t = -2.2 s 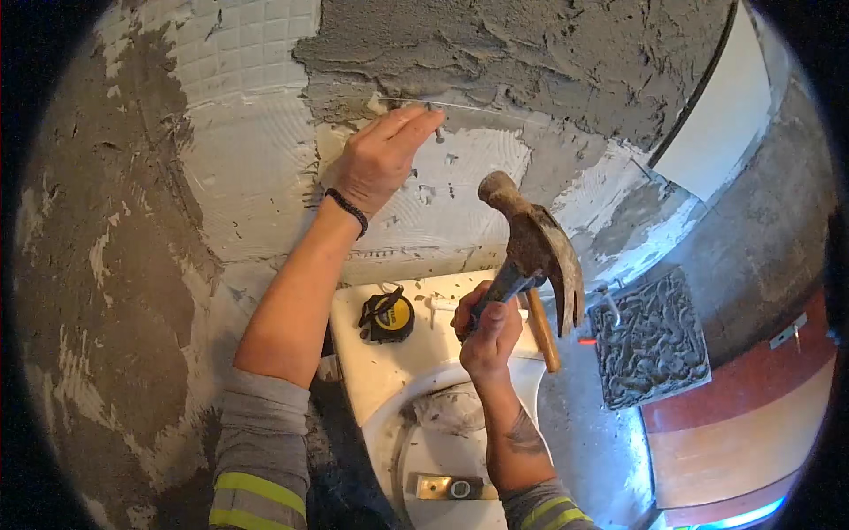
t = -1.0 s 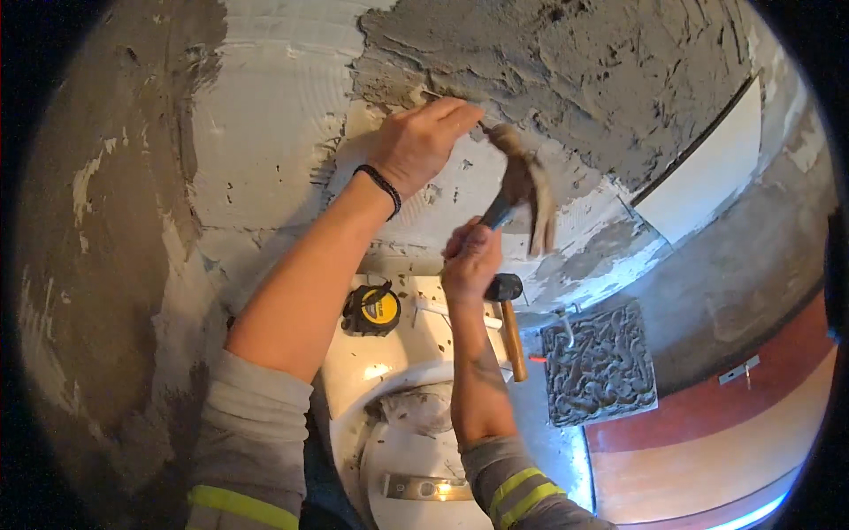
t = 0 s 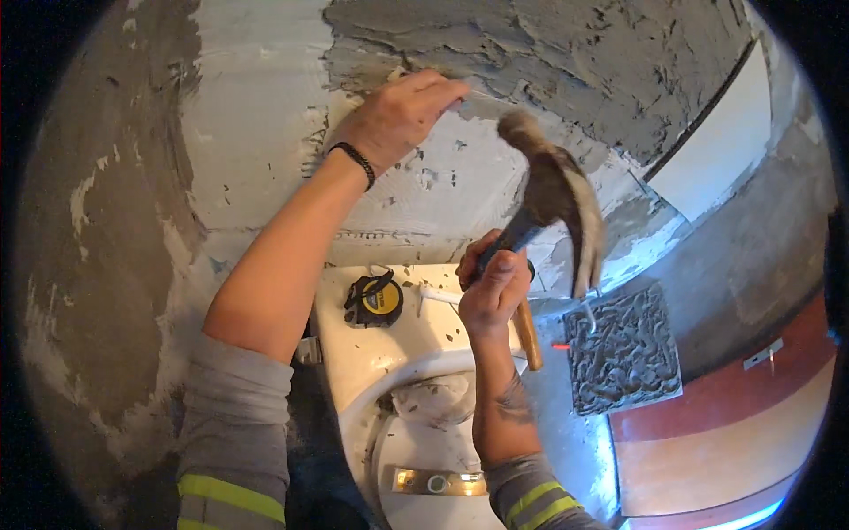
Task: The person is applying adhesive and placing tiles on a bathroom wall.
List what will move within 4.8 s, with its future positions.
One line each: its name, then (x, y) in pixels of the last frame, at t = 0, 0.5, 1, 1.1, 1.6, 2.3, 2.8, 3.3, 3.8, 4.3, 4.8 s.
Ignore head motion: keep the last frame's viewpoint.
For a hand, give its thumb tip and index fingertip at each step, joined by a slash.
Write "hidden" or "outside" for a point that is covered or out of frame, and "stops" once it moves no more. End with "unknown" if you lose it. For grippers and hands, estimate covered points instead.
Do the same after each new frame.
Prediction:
claw hammer with blue handle: (528, 223) (598, 304) (561, 226) (542, 186) (598, 294) (595, 308) (545, 177) (588, 212) (519, 169) (597, 233) (526, 170)
metal nail: (463, 99) (467, 94) (488, 92) (482, 93) (481, 92) (486, 90) (489, 87) (485, 87) (494, 84) (480, 81) (494, 82)
left hand: (445, 102)/(466, 86) (437, 99)/(461, 83) (461, 96)/(479, 85) (453, 89)/(470, 80) (457, 94)/(476, 86) (455, 93)/(467, 86) (461, 90)/(474, 83) (461, 95)/(472, 89) (464, 87)/(478, 81) (456, 89)/(466, 85) (463, 89)/(476, 84)
right hand: (504, 257)/(478, 249) (560, 332)/(519, 272) (513, 243)/(498, 232) (533, 214)/(498, 221) (567, 299)/(527, 259) (581, 331)/(537, 275) (529, 205)/(505, 212) (554, 244)/(520, 233) (524, 227)/(509, 226) (555, 255)/(521, 243) (541, 220)/(517, 223)

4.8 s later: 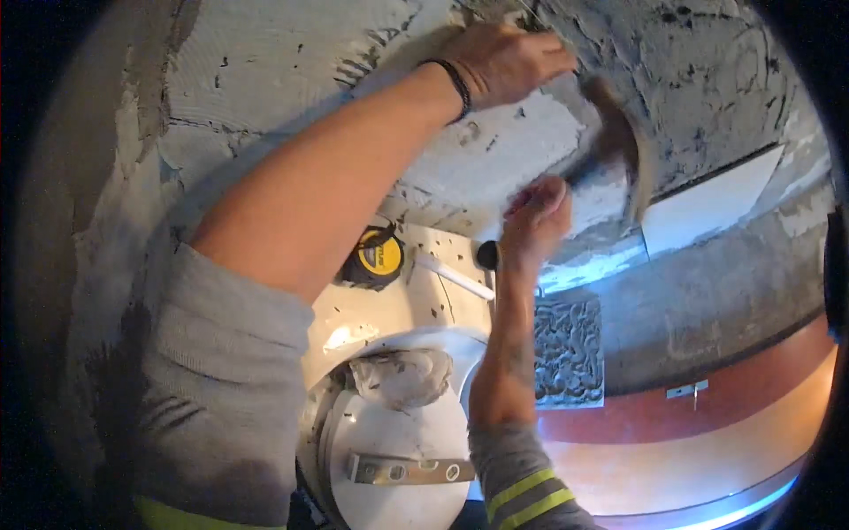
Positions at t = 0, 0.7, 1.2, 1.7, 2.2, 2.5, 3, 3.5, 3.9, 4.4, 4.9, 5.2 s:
claw hammer with blue handle: (586, 167) (587, 185) (613, 229) (511, 474) (517, 471) (532, 359) (593, 199) (580, 156) (637, 197) (671, 326) (606, 178) (588, 315)
metal nail: (574, 73) (575, 76) (543, 73) (509, 71) (504, 69) (507, 60) (528, 57) (559, 65) (549, 58) (565, 58) (569, 66) (564, 65)
left hand: (538, 64)/(553, 65) (546, 75)/(560, 76) (517, 67)/(543, 62) (487, 53)/(475, 68) (509, 64)/(498, 67) (495, 48)/(489, 34) (517, 56)/(543, 49) (541, 61)/(560, 61) (532, 58)/(557, 59) (538, 55)/(559, 50) (544, 57)/(563, 56) (500, 38)/(518, 26)
right hand: (594, 221)/(551, 213) (550, 192)/(524, 200) (592, 243)/(551, 247) (515, 494)/(497, 480) (538, 494)/(525, 486) (538, 389)/(525, 378) (575, 241)/(541, 245) (558, 181)/(521, 189) (611, 226)/(571, 210) (621, 267)/(578, 243) (569, 199)/(548, 201) (570, 337)/(545, 332)

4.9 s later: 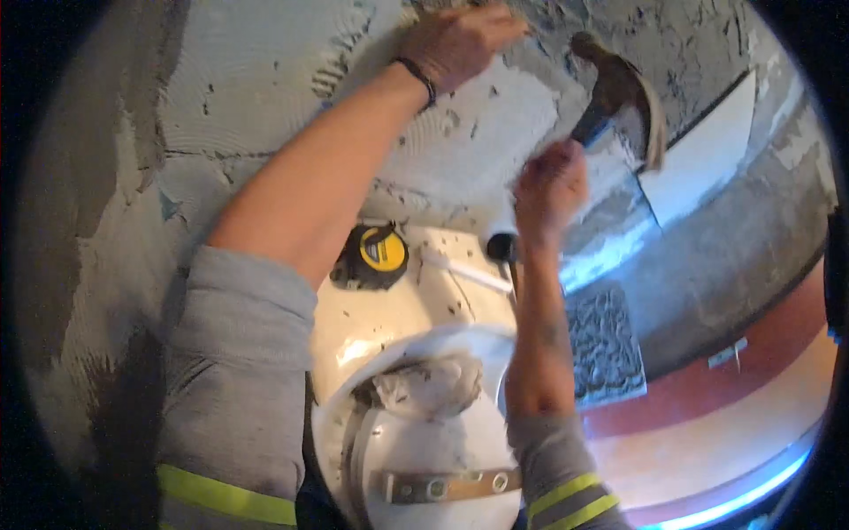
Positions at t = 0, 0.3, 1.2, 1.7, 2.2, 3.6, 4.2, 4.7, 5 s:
claw hammer with blue handle: (593, 123) (614, 277) (578, 130) (688, 208) (587, 123) (527, 468) (560, 505) (566, 492) (567, 500)
metal nail: (529, 33) (525, 33) (511, 31) (513, 29) (528, 32) (473, 38) (445, 42) (441, 29) (453, 11)
left hand: (504, 29)/(521, 24) (456, 17)/(469, 3) (491, 32)/(520, 29) (498, 29)/(520, 24) (516, 32)/(525, 21) (470, 15)/(447, 27) (437, 28)/(433, 30) (436, 23)/(433, 29) outside
right hand: (562, 151)/(545, 163) (601, 302)/(575, 306) (574, 175)/(537, 189) (647, 204)/(596, 178) (579, 150)/(556, 157) (543, 484)/(536, 490) (579, 517)/(575, 521) (582, 505)/(575, 509) (588, 509)/(576, 515)

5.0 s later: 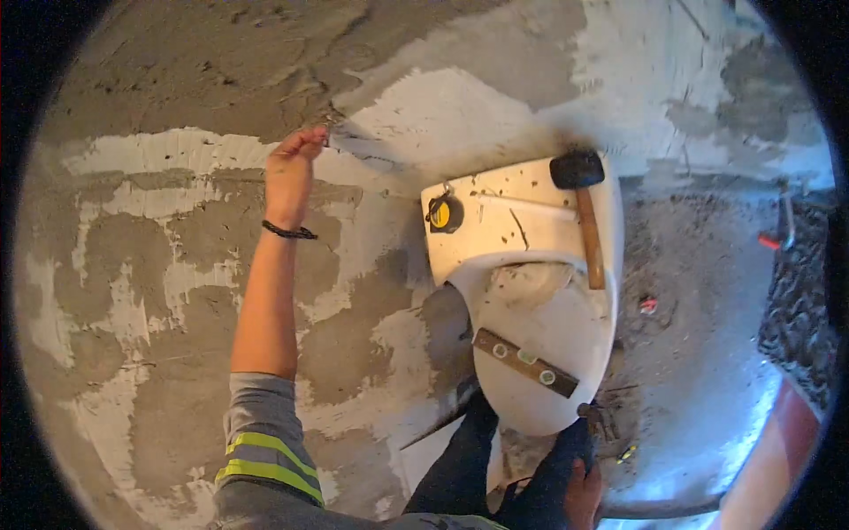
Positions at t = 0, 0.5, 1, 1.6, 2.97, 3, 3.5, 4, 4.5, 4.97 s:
claw hammer with blue handle: (588, 444) (596, 456) (606, 451) (598, 444) (566, 443) (561, 444) (518, 428) (484, 236) (386, 160) (369, 236)
metal nail: (328, 136) (321, 134) (322, 132) (319, 132) (332, 130) (334, 127) (333, 124) (341, 112) (336, 103) (339, 101)
left hand: (311, 141)/(318, 132) (305, 139)/(315, 132) (305, 137)/(313, 123) (306, 136)/(309, 124) (317, 135)/(325, 124) (317, 135)/(326, 123) (326, 131)/(327, 117) (344, 114)/(331, 105) (345, 105)/(334, 102) (342, 107)/(324, 99)
right hand: (577, 463)/(584, 463) (578, 471)/(590, 472) (588, 464)/(596, 463) (582, 462)/(595, 456) (543, 462)/(555, 465) (536, 462)/(548, 467) (497, 443)/(513, 444) (479, 271)/(498, 269) (401, 189)/(432, 175) (385, 238)/(413, 209)

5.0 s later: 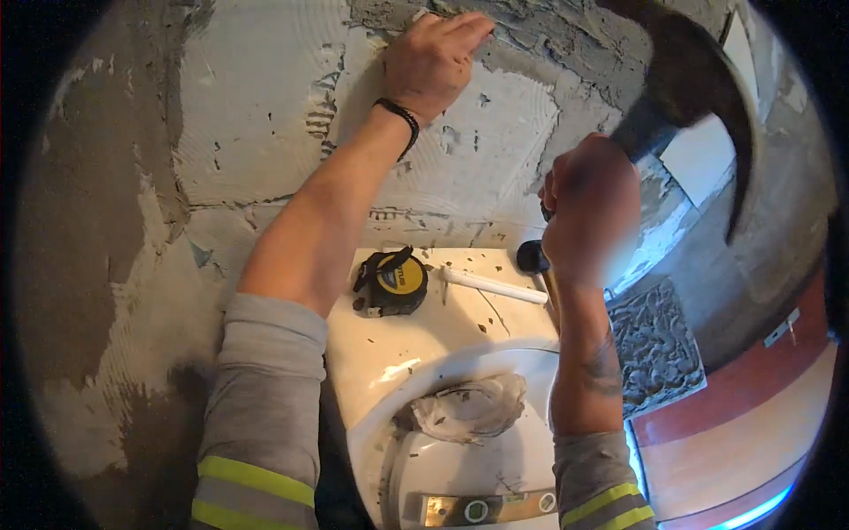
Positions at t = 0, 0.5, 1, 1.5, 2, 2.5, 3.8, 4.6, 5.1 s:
claw hammer with blue handle: (647, 130) (584, 101) (592, 92) (586, 99) (652, 94) (581, 100) (578, 491) (592, 429) (524, 451)
metal nail: (492, 33) (507, 32) (492, 34) (488, 32) (484, 31) hidden (517, 39) stops
left hand: (464, 38)/(485, 17) (475, 37)/(489, 18) (471, 38)/(485, 19) (484, 32)/(490, 17) (478, 30)/(481, 16) (488, 27)/(490, 13) (406, 32)/(406, 47) outside unknown
right hand: (614, 157)/(567, 169) (580, 140)/(552, 158) (581, 131)/(554, 155) (578, 139)/(549, 157) (618, 134)/(581, 148) (563, 138)/(562, 148) (573, 515)/(574, 512) (596, 460)/(595, 445) (524, 470)/(521, 457)

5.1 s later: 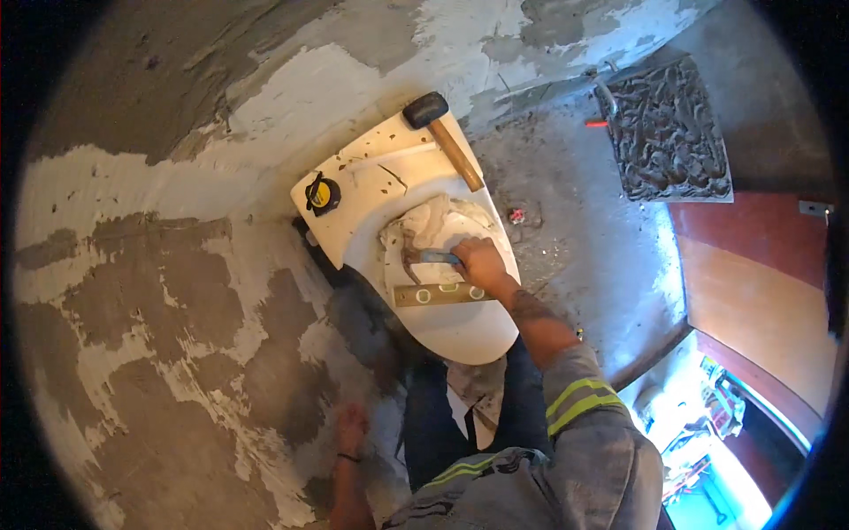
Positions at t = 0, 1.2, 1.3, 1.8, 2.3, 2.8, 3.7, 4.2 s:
claw hammer with blue handle: (438, 257) (426, 239) stops
left hand: (353, 411)/(356, 413) (577, 308)/(617, 259) (634, 275)/(657, 233) (639, 246)/(638, 244) (471, 330)/(429, 314) (564, 176)/(553, 163) (670, 222)/(655, 222) (664, 205)/(654, 205)
right hand: (454, 266)/(452, 256) (621, 310)/(620, 306) (650, 328)/(652, 326) (666, 405)/(662, 406) (671, 358)/(668, 351) (724, 256)/(724, 246) (679, 80)/(664, 82) (679, 69)/(666, 70)

